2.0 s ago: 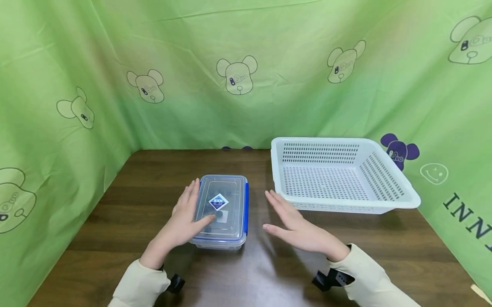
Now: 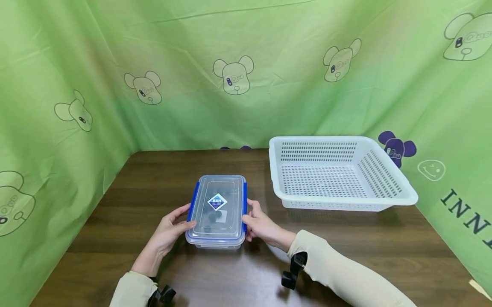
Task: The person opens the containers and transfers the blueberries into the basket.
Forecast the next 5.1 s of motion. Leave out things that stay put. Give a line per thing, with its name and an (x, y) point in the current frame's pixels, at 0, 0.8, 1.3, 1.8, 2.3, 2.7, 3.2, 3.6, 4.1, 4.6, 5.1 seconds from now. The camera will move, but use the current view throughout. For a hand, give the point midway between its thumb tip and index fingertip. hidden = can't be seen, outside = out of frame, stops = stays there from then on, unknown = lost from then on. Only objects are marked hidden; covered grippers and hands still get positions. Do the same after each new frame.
left hand: (207, 214) (208, 213) (206, 215) (205, 214) (203, 210) (203, 208) (204, 208) (205, 207) (207, 206) (208, 203) (201, 211)

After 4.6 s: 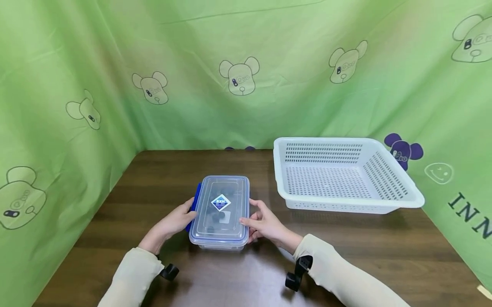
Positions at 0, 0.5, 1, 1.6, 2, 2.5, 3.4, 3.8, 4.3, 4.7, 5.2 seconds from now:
clear plastic lid with sticker: (222, 209) (222, 209) (222, 209) (221, 209) (221, 208) (219, 204) (176, 197) (154, 204) (142, 220) (145, 230) (145, 232)
left hand: (212, 202) (206, 210) (210, 213) (208, 215) (209, 216) (206, 211) (163, 205) (140, 214) (129, 231) unknown
right hand: (257, 210) (258, 210) (257, 210) (259, 216) (259, 216) (257, 211) (215, 204) (192, 210) (175, 231) (175, 237) (175, 237)

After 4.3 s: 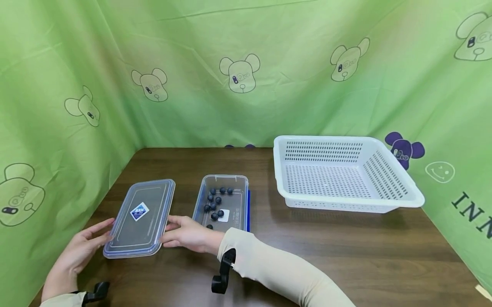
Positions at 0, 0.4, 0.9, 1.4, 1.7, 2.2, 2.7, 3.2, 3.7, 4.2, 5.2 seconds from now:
clear plastic lid with sticker: (141, 217) (144, 228) stops
blueberry: (210, 227) (210, 227) (210, 227) (210, 227) (210, 227) (210, 227) (210, 227) (210, 227) (209, 230) (211, 218) (276, 166)
right hand: (174, 229) (174, 235) (174, 235) (185, 226) (211, 209) (229, 199) (219, 216) (217, 227) (221, 230) (224, 220) (288, 165)

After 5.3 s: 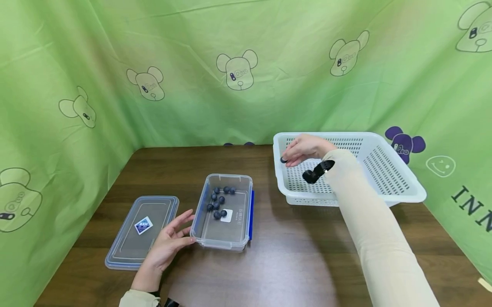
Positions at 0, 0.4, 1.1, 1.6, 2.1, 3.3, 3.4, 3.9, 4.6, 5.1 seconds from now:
blueberry: (284, 159) (300, 172) (302, 184) stops
blueberry: (224, 213) (224, 213) (224, 213) (224, 213) (224, 213) (224, 213) (224, 213) (224, 213) (222, 215) (227, 196)
right hand: (296, 159) (312, 172) (316, 181) (312, 176) (302, 158) (239, 204) (237, 207) (233, 210) (233, 213) (238, 194)

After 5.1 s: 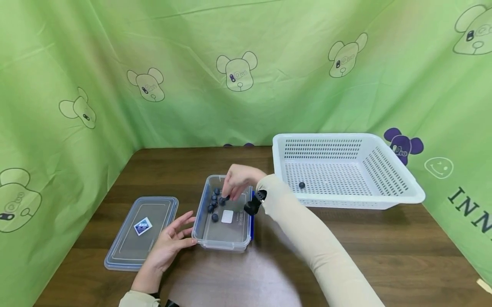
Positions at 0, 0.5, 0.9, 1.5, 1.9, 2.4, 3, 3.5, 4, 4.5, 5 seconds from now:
blueberry: (227, 197) (263, 164) (293, 162) (307, 178) (309, 184) stops
right hand: (238, 195) (274, 162) (304, 161) (317, 176) (320, 181) (320, 180) (306, 163) (272, 169) (236, 198) (226, 215) (228, 220)

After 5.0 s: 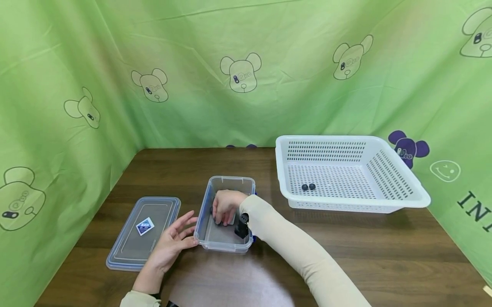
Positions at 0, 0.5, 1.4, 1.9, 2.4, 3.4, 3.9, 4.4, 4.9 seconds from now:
blueberry: (218, 222) (217, 218) (253, 178) (296, 168) (319, 178) (318, 184) stops
right hand: (230, 222) (230, 217) (267, 180) (308, 170) (330, 180) (333, 184) (318, 167) (283, 168) (248, 189)

